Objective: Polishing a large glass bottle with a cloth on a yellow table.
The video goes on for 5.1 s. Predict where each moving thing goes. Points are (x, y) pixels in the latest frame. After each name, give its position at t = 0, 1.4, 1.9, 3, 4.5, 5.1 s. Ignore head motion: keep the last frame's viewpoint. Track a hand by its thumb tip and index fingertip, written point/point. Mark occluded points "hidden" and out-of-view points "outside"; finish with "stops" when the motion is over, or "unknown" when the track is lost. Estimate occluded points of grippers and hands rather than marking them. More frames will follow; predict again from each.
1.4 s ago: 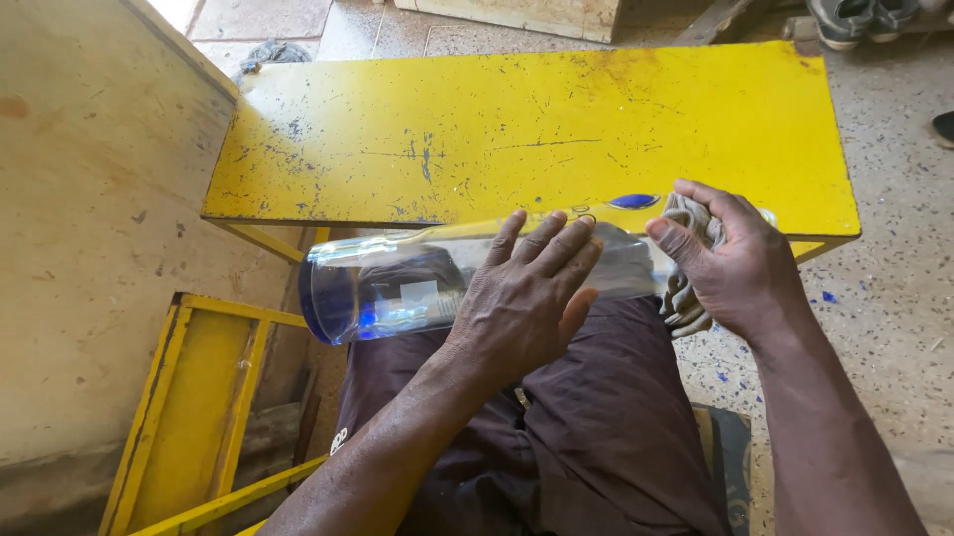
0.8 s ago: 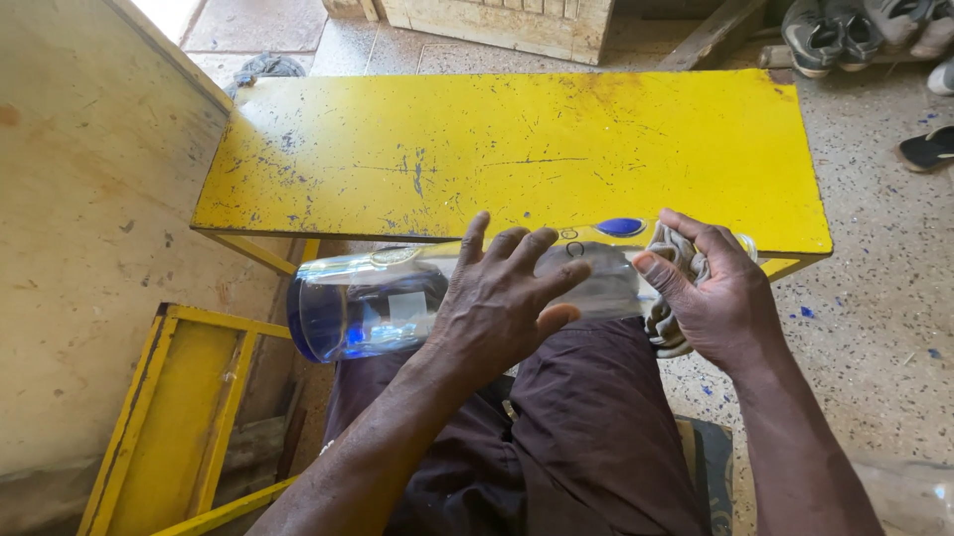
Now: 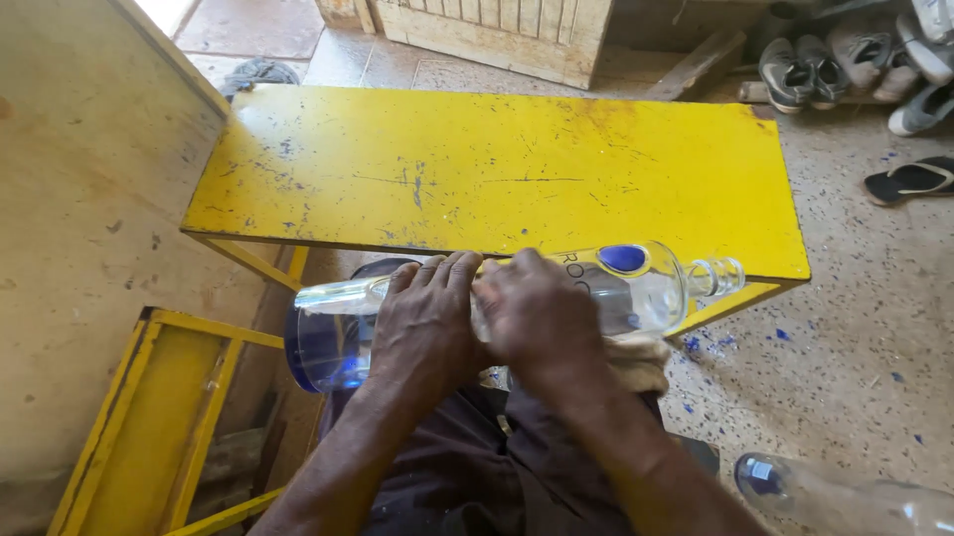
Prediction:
large clear glass bottle: (507, 308) (539, 297) (520, 303) (525, 304) (507, 301) (513, 299)
beige polishing cloth: (634, 362) (589, 338) (538, 332) (376, 364) (377, 316) (413, 327)
left hand: (506, 338)/(476, 258) (376, 356)/(344, 268) (386, 402)/(335, 279) (361, 377)/(339, 277) (378, 374)/(343, 264) (363, 376)/(339, 274)
right hand: (461, 289)/(491, 286) (624, 222)/(640, 237) (531, 251)/(544, 260) (376, 329)/(376, 322) (364, 355)/(343, 313) (379, 342)/(380, 288)

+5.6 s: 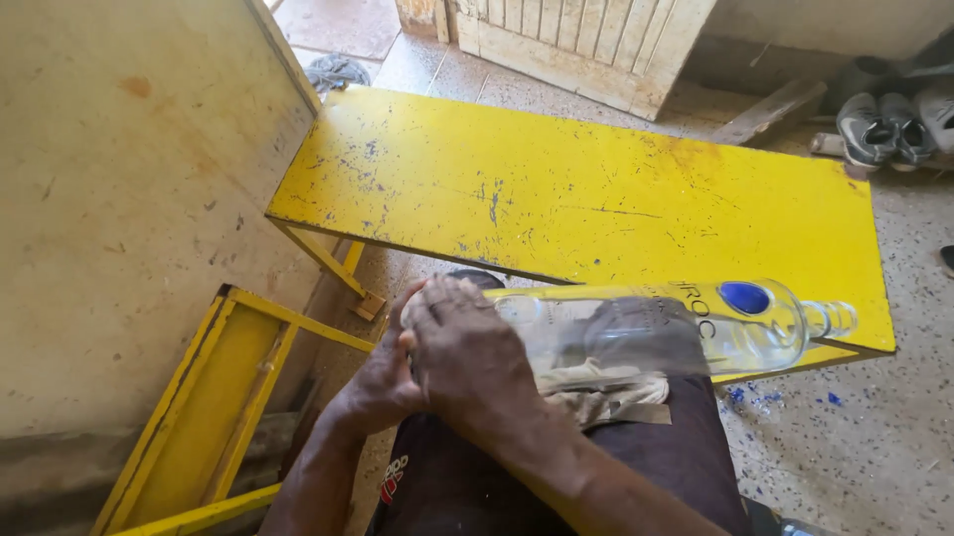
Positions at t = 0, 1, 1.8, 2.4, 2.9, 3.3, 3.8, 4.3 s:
large clear glass bottle: (619, 331) (631, 348) (616, 358) (599, 350) (589, 344) (630, 347) (611, 345) (617, 346)
beige polishing cloth: (574, 396) (635, 394) (598, 407) (673, 405) (587, 365) (571, 399) (438, 343) (571, 440)
left hand: (457, 401)/(428, 275) (471, 377)/(431, 279) (480, 418)/(423, 297) (469, 404)/(429, 289) (464, 401)/(424, 289) (471, 395)/(424, 281) (459, 378)/(424, 274) (454, 405)/(423, 283)
right hand: (407, 366)/(414, 316) (691, 314)/(682, 289) (601, 323)/(603, 335) (799, 303)/(777, 325) (620, 314)/(618, 301) (544, 298)/(536, 302) (447, 395)/(414, 363) (590, 444)/(545, 445)

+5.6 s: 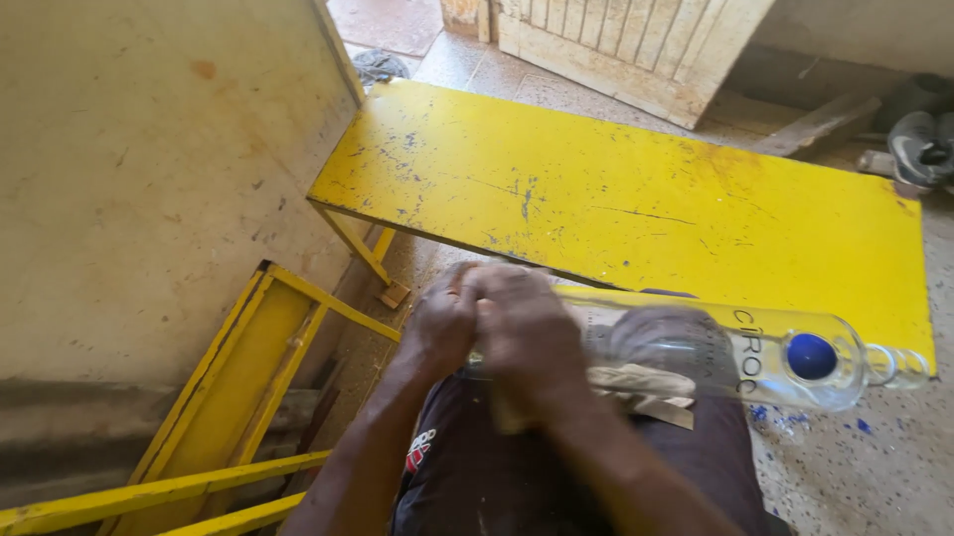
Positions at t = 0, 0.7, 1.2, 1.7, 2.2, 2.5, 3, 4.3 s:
large clear glass bottle: (671, 348) (657, 346) (647, 366) (645, 370) (638, 367) (637, 371) (630, 353) (620, 347)
beige polishing cloth: (559, 380) (695, 394) (593, 392) (650, 413) (691, 407) (690, 421) (673, 412) (662, 392)
left hand: (481, 271)/(496, 274) (492, 302)/(477, 266) (480, 377)/(454, 271) (490, 388)/(468, 284) (492, 405)/(462, 293) (481, 422)/(446, 334) (471, 341)/(441, 268) (441, 289)/(450, 279)
right hand: (496, 305)/(503, 298) (742, 328)/(762, 300) (427, 362)/(448, 293) (699, 336)/(678, 324) (781, 333)/(738, 323) (788, 368)/(753, 340) (762, 378)/(738, 346) (755, 318)/(714, 303)

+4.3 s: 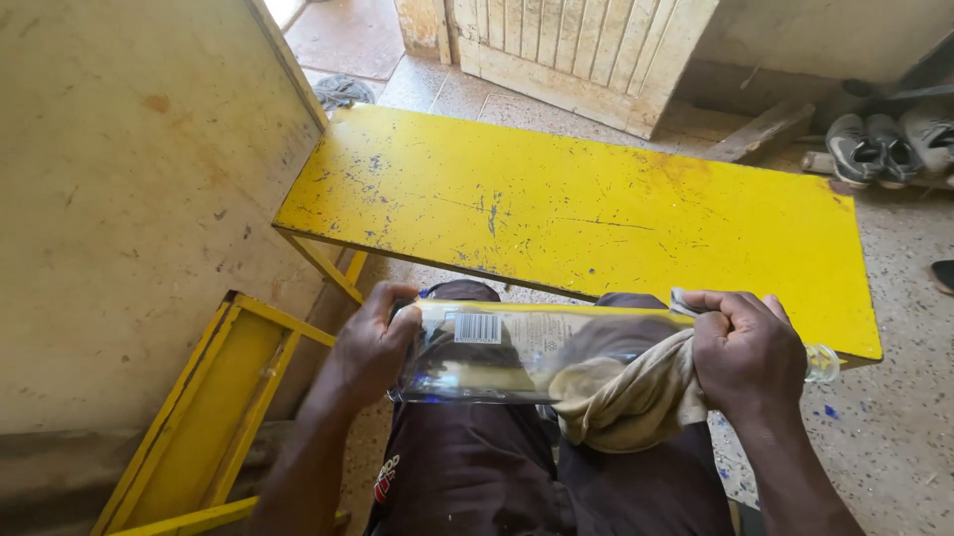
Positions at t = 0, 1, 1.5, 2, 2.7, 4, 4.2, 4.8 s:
large clear glass bottle: (596, 353) (618, 349) (616, 351) (619, 349) (604, 347) (616, 347) stops
left hand: (417, 308)/(427, 296) (536, 292)/(518, 293) (566, 332)/(499, 329) (542, 309)/(522, 308) (566, 401)/(541, 298) (564, 383)/(554, 365) (572, 396)/(566, 336) (600, 395)/(574, 323)
right hand: (722, 316)/(683, 305) (719, 315)/(684, 301) (720, 314)/(684, 304) (720, 313)/(687, 301) (710, 318)/(679, 300) (683, 305)/(659, 297) stops

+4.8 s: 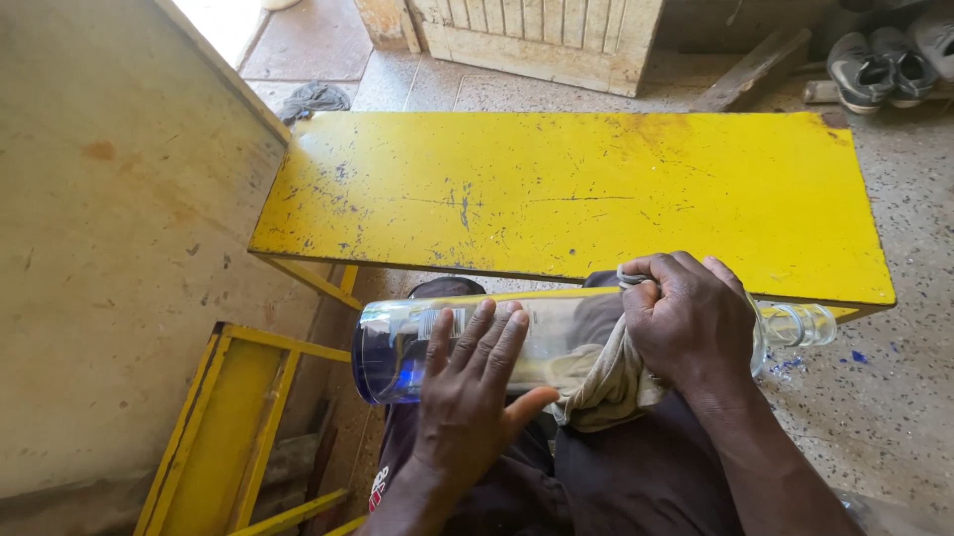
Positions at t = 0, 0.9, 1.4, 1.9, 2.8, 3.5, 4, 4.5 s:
beige polishing cloth: (604, 380) (480, 390) (482, 394) (622, 377) (494, 381) (518, 376) (549, 381) (624, 375)
left hand: (558, 388)/(519, 318) (377, 317)/(397, 293) (371, 340)/(395, 303) (374, 329)/(402, 301) (392, 339)/(399, 305) (362, 337)/(387, 288) (370, 328)/(393, 276) (389, 348)/(401, 302)
right hand: (647, 285)/(624, 276) (453, 311)/(458, 289) (414, 304)/(416, 287) (663, 280)/(661, 269) (433, 307)/(448, 293) (402, 327)/(405, 309) (515, 293)/(517, 274) (674, 271)/(662, 258)

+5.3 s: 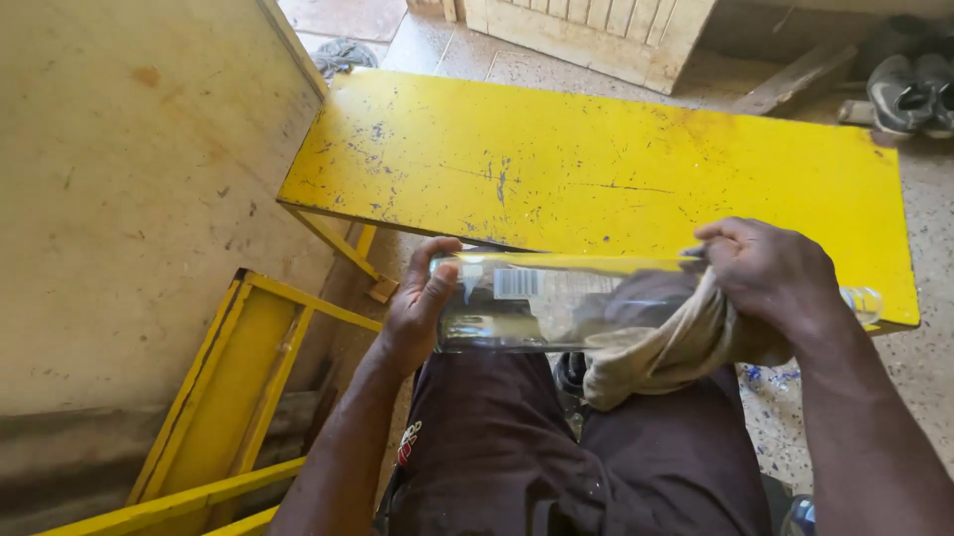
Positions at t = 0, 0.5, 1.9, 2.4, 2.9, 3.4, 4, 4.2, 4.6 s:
large clear glass bottle: (634, 302) (613, 301) (633, 299) (615, 303) (615, 317) (635, 312) (642, 314) (647, 317) (629, 326)
beige polishing cloth: (671, 342) (652, 345) (663, 358) (653, 353) (672, 361) (553, 347) (504, 315) (549, 366) (479, 325)
left hand: (450, 269)/(460, 249) (306, 347)/(281, 349) (544, 359)/(539, 241) (536, 369)/(528, 243) (439, 252)/(454, 262) (418, 265)/(440, 246) (445, 272)/(428, 237) (531, 321)/(509, 256) (455, 334)/(462, 299)
right hand: (711, 248)/(699, 251) (665, 267)/(676, 267) (744, 252)/(719, 257) (749, 236)/(731, 271) (729, 265)/(711, 261) (569, 318)/(533, 270) (476, 273)/(481, 228) (527, 235)/(521, 204) (623, 257)/(638, 288)

